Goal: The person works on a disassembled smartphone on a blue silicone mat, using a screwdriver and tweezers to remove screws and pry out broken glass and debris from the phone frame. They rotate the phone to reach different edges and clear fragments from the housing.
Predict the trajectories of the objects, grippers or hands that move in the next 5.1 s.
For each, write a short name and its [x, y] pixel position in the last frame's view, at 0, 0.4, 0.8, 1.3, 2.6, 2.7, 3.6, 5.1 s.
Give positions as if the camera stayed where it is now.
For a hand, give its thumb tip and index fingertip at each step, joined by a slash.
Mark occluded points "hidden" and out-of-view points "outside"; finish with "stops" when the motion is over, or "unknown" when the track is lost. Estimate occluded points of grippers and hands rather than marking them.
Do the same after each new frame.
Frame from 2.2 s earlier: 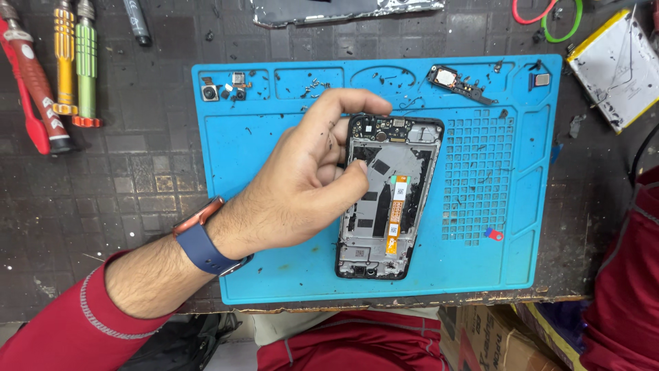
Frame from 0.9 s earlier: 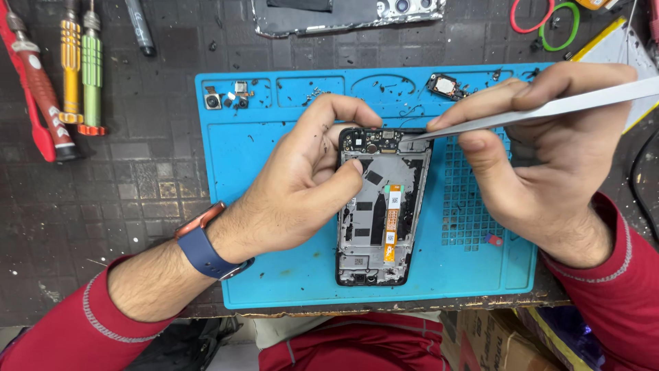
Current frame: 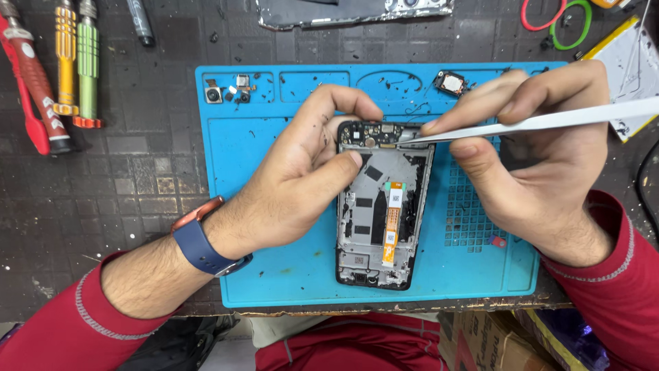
metal tweezers: [535, 124] [516, 115] [501, 128] [480, 192] [440, 204] [437, 203] [473, 204] [612, 26]
small black circuit board: [371, 134] [371, 134] [371, 134] [371, 134] [363, 125] [363, 127] [403, 111] [485, 85]
left hand: [356, 159]/[377, 116] [354, 153]/[375, 113] [349, 151]/[384, 113] [372, 147]/[388, 105] [373, 149]/[387, 102] [373, 149]/[385, 108] [375, 152]/[386, 105] [360, 174]/[389, 103]
right hand: [459, 139]/[518, 115] [455, 130]/[503, 111] [453, 138]/[501, 119] [429, 172]/[488, 160] [401, 186]/[452, 204] [400, 186]/[456, 208] [446, 193]/[494, 215] [599, 78]/[605, 71]

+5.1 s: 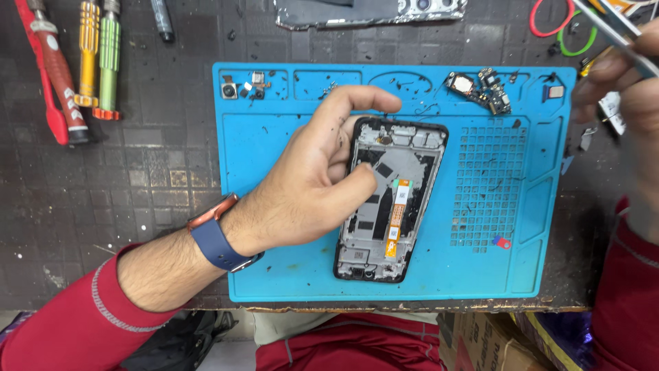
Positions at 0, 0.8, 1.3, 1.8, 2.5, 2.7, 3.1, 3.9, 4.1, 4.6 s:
disassembled smartphone frame: [387, 199] [396, 210] [397, 210] [401, 223] [361, 234] [361, 233] [359, 232] [357, 240] stops
metal tweezers: [616, 36] [534, 154] [539, 151] [557, 124] [553, 146] [555, 143] [557, 155] [548, 131] [547, 132] [546, 147]
left hand: [366, 174]/[397, 105] [375, 183]/[409, 128] [387, 170]/[409, 114] [379, 216]/[384, 169] [390, 212]/[406, 194] [387, 210]/[402, 194] [398, 221]/[400, 192] [400, 234]/[394, 209] stops
right hand: [603, 87]/[608, 80] [473, 161]/[510, 138] [471, 155]/[510, 135] [513, 143]/[539, 118] [504, 189]/[477, 179] [506, 192]/[478, 181] [492, 206]/[471, 194] [505, 186]/[472, 186] [504, 190]/[472, 185] [512, 199]/[478, 189]

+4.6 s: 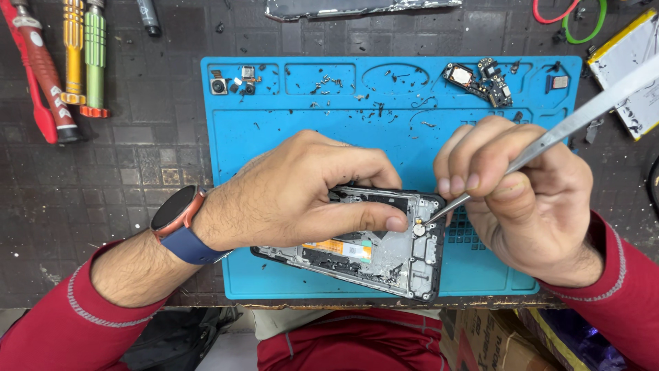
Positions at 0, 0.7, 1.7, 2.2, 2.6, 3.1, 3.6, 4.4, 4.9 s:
disassembled smartphone frame: [354, 239] [322, 206] [329, 222] [327, 224] [331, 216] [335, 212] [337, 208] [338, 203] [339, 202]
metal tweezers: [548, 140] [498, 140] [522, 142] [502, 145] [533, 145] [511, 135] [520, 138] [521, 130] [525, 137]
coin-shaped vibration motor: [419, 230] [419, 230] [419, 230] [419, 230] [419, 230] [404, 201] [404, 194] [407, 186] [409, 187]
left hand: [397, 231]/[392, 207] [368, 207]/[383, 153] [394, 215]/[398, 182] [391, 220]/[394, 186] [392, 213]/[396, 174] [397, 206]/[400, 169] [393, 205]/[394, 158] [397, 198]/[395, 155] [380, 189]/[393, 154]
right hand: [512, 194]/[477, 184] [435, 188]/[434, 171] [451, 195]/[465, 181] [451, 192]/[463, 183] [454, 189]/[462, 177] [452, 177]/[460, 168] [451, 178]/[466, 173] [456, 165]/[461, 155] [458, 171]/[474, 164]

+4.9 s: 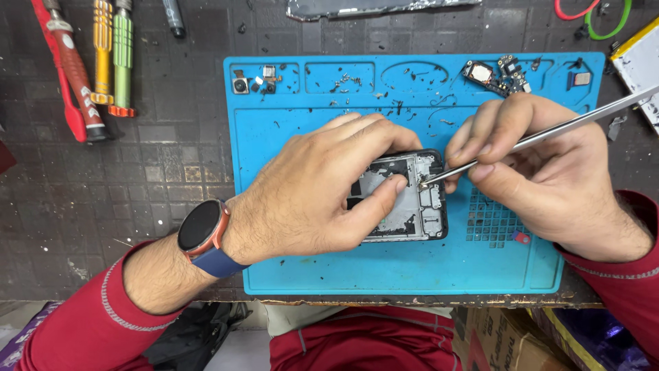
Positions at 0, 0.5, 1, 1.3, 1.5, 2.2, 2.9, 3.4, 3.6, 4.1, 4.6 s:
metal tweezers: [544, 135] [536, 132] [530, 123] [532, 119] [567, 103] [597, 68] [547, 144] [537, 140] [536, 148] [539, 138] [525, 143]
coin-shaped vibration motor: [424, 185] [426, 191] [430, 184] [431, 179] [452, 107] hidden hidden hidden hidden hidden hidden
left hand: [396, 188]/[408, 152] [396, 188]/[406, 152] [397, 186]/[408, 144] [396, 185]/[407, 143] [393, 192]/[406, 154] [394, 193]/[405, 161] [396, 187]/[406, 150] [396, 189]/[413, 148] [400, 248]/[419, 149] [391, 241]/[427, 149] [390, 238]/[423, 149]
right hand: [474, 169]/[491, 163] [476, 173]/[491, 169] [481, 158]/[506, 153] [496, 152]/[513, 140] [530, 132]/[554, 132] [576, 85]/[600, 81] [470, 171]/[490, 148] [454, 175]/[471, 152] [453, 184]/[468, 161] [454, 177]/[469, 157] [450, 184]/[458, 170]

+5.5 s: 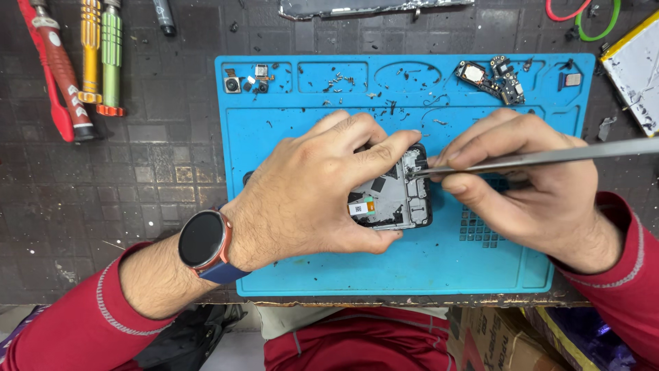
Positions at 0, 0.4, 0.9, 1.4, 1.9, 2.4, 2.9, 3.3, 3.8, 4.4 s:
metal tweezers: [537, 158] [536, 145] [537, 145] [533, 139] [531, 131] [528, 148] [512, 142] [493, 154] [486, 164] [481, 171]
right hand: [450, 177]/[468, 157] [448, 179]/[457, 156] [450, 176]/[453, 164] [460, 175]/[481, 166] [496, 147]/[539, 118] [550, 154]/[524, 163] [516, 146]/[506, 133] [511, 146]/[501, 143] [498, 178]/[474, 142] [486, 182]/[465, 152]

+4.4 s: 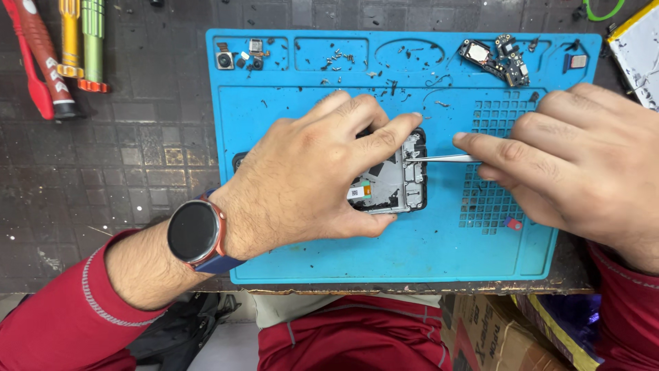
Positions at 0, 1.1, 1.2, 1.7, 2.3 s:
metal tweezers: [480, 159] [467, 164] [471, 166] [463, 160] [493, 168]
right hand: [484, 170]/[464, 138] [474, 177]/[456, 146] [471, 177]/[462, 147] [474, 180]/[447, 135] [463, 178]/[472, 153]

